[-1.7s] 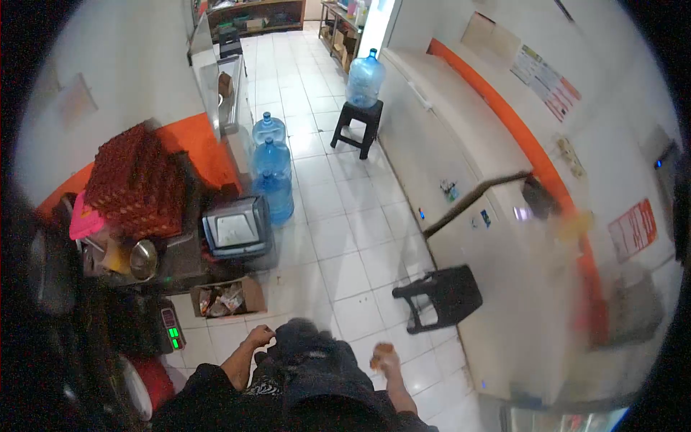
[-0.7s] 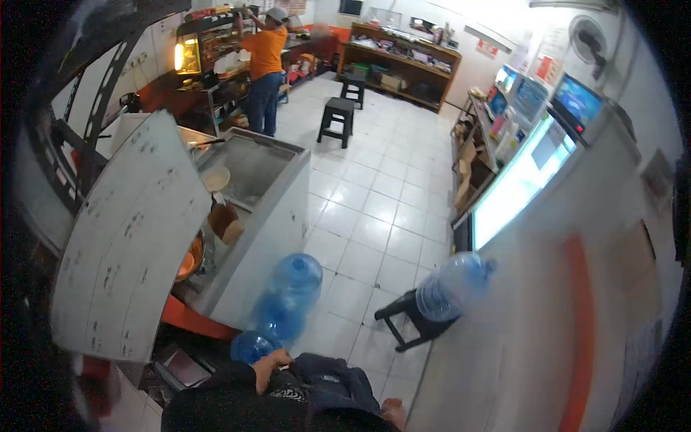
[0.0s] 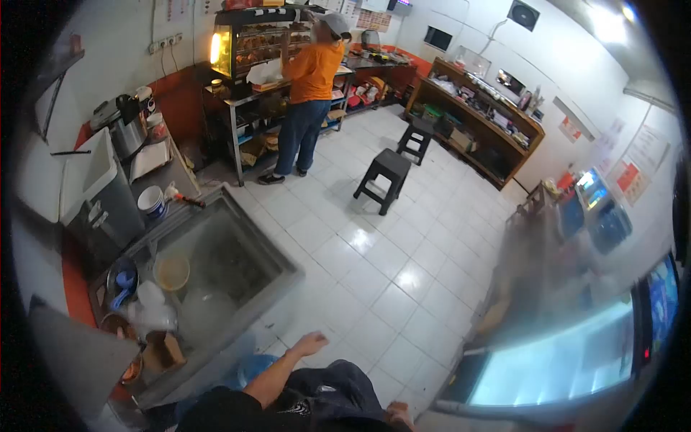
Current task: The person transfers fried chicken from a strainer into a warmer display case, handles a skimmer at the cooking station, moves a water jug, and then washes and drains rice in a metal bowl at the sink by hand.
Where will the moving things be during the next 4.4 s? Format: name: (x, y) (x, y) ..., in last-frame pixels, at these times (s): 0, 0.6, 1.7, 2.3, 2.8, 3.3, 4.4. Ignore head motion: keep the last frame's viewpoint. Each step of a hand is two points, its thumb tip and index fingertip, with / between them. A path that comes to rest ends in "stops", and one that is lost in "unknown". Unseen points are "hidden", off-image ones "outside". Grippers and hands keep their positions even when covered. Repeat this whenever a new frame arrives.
fried chicken piece: (397, 408) (404, 223) (355, 56) (338, 40) (330, 34) (320, 24) hidden
sliding glass panel: (270, 45) (270, 45) (270, 45) (270, 45) (280, 50) (277, 48) (296, 39)
left hand: (327, 340)/(323, 337) (332, 242)/(327, 249) (329, 128)/(328, 132) (325, 42)/(322, 42) (319, 33)/(312, 36) (313, 35)/(307, 35) (357, 114)/(358, 116)
right hand: (386, 407)/(388, 406) (399, 225)/(399, 222) (355, 54)/(353, 55) (339, 38)/(337, 39) (334, 31)/(329, 33) (323, 23)/(319, 24) (342, 72)/(340, 73)

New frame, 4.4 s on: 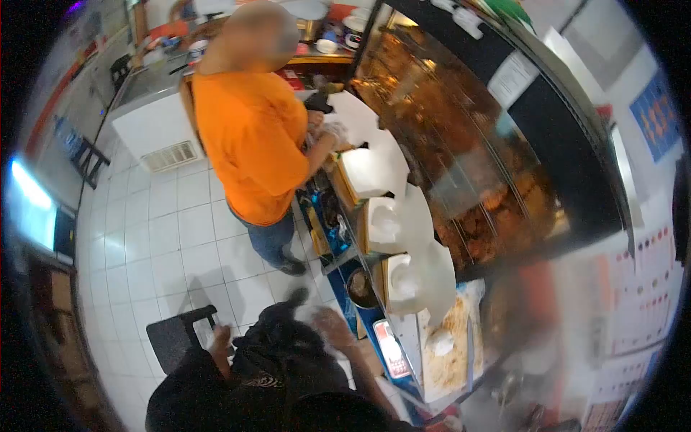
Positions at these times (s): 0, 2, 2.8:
left hand: (236, 326)/(234, 326) (74, 165)/(75, 168) (57, 104)/(51, 111)
right hand: (317, 322)/(311, 313) (90, 119)/(86, 117) (107, 92)/(109, 96)

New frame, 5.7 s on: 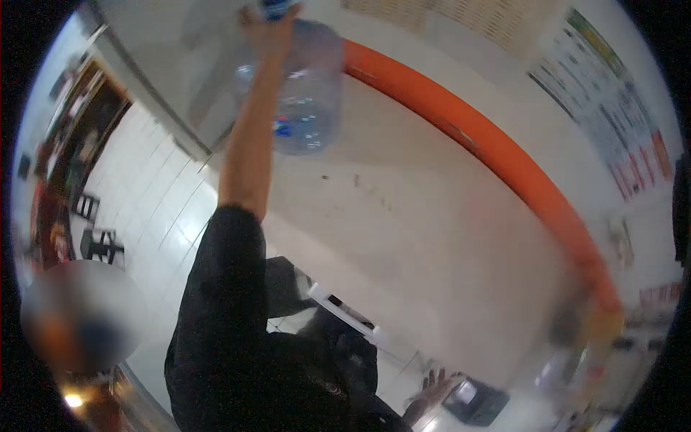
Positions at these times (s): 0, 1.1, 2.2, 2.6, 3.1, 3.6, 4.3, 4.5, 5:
left hand: (291, 23)/(286, 9) outside outside outside outside outside outside outside outside
right hand: (455, 379)/(456, 372) outside outside outside outside outside unknown

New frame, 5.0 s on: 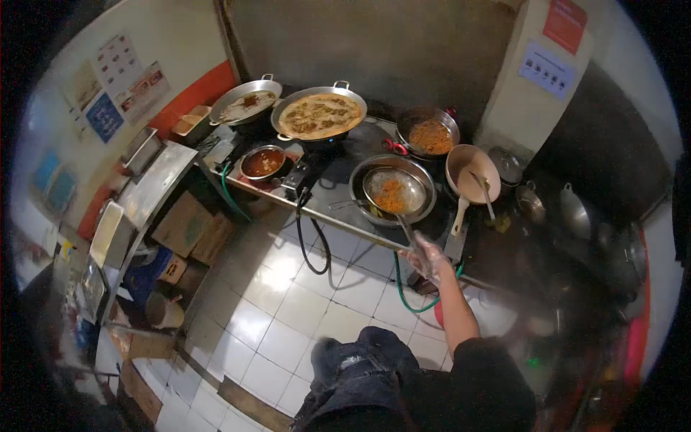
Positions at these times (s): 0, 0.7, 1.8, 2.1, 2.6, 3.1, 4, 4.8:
large long-handled metal strainer: (393, 191) (429, 95) (416, 176) (385, 175) stops
round mesh skimmer: hidden (382, 181) (382, 181) (376, 176) (365, 167) (353, 156) (341, 140) (351, 84)
left hand: (314, 389)/(316, 390) (240, 261)/(241, 263) (271, 251)/(272, 253) (259, 243)/(260, 245) (222, 233)/(223, 235) (222, 235)/(226, 239) (237, 232)/(240, 235) (232, 240)/(234, 242)
right hand: (424, 235)/(411, 244) (409, 149)/(417, 148) (393, 253)/(379, 257) (362, 221)/(375, 220) (317, 176)/(341, 182) (352, 168)/(352, 171) (353, 185)/(354, 183) (330, 113)/(339, 114)

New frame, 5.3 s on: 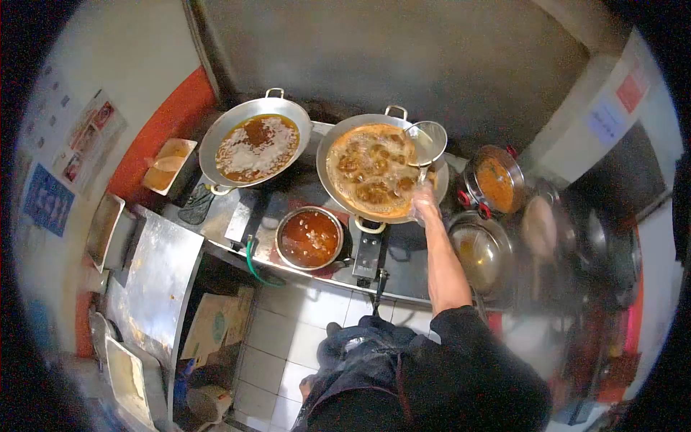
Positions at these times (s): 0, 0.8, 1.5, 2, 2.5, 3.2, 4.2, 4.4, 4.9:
round mesh skimmer: (424, 144) (359, 140) (377, 190) (434, 158) (401, 185) (359, 179) (317, 219) (308, 216) (409, 134)
left hand: (309, 371)/(310, 372) (321, 373)/(321, 374) (321, 365)/(323, 366) (321, 366)/(322, 369) (322, 375)/(321, 372) stops
right hand: (412, 185)/(412, 183) (393, 195)/(392, 183) (450, 238)/(441, 225) (487, 209)/(482, 194) (475, 224)/(467, 212) (418, 257)/(412, 239) (370, 298)/(363, 291) (367, 305)/(359, 293) (442, 220)/(438, 215)

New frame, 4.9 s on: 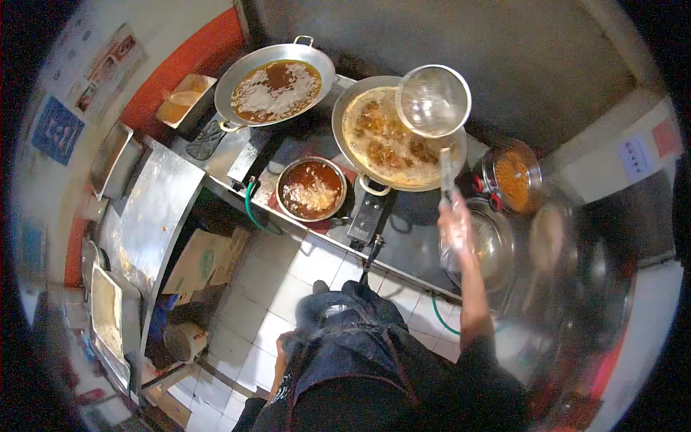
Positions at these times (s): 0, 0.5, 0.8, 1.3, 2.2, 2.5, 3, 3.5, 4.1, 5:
round mesh skimmer: (433, 102) (467, 134) (494, 127) (452, 125) (376, 122) (395, 125) (438, 129) (424, 122) (417, 114) (451, 121)
left hand: (292, 331)/(296, 329) (291, 328)/(291, 329) (297, 332)/(297, 332) (286, 312)/(287, 311) (291, 325)/(290, 327) (296, 327)/(296, 327) (293, 327)/(294, 329) (295, 327)/(297, 330) (295, 325)/(298, 328) (290, 320)/(290, 325)
right hand: (449, 196)/(446, 191) (472, 189)/(475, 174) (488, 194)/(496, 185) (456, 183)/(459, 170) (406, 172)/(407, 176) (419, 186)/(421, 186) (449, 194)/(449, 191) (432, 186)/(432, 186) (437, 192)/(436, 197) (459, 186)/(460, 189)

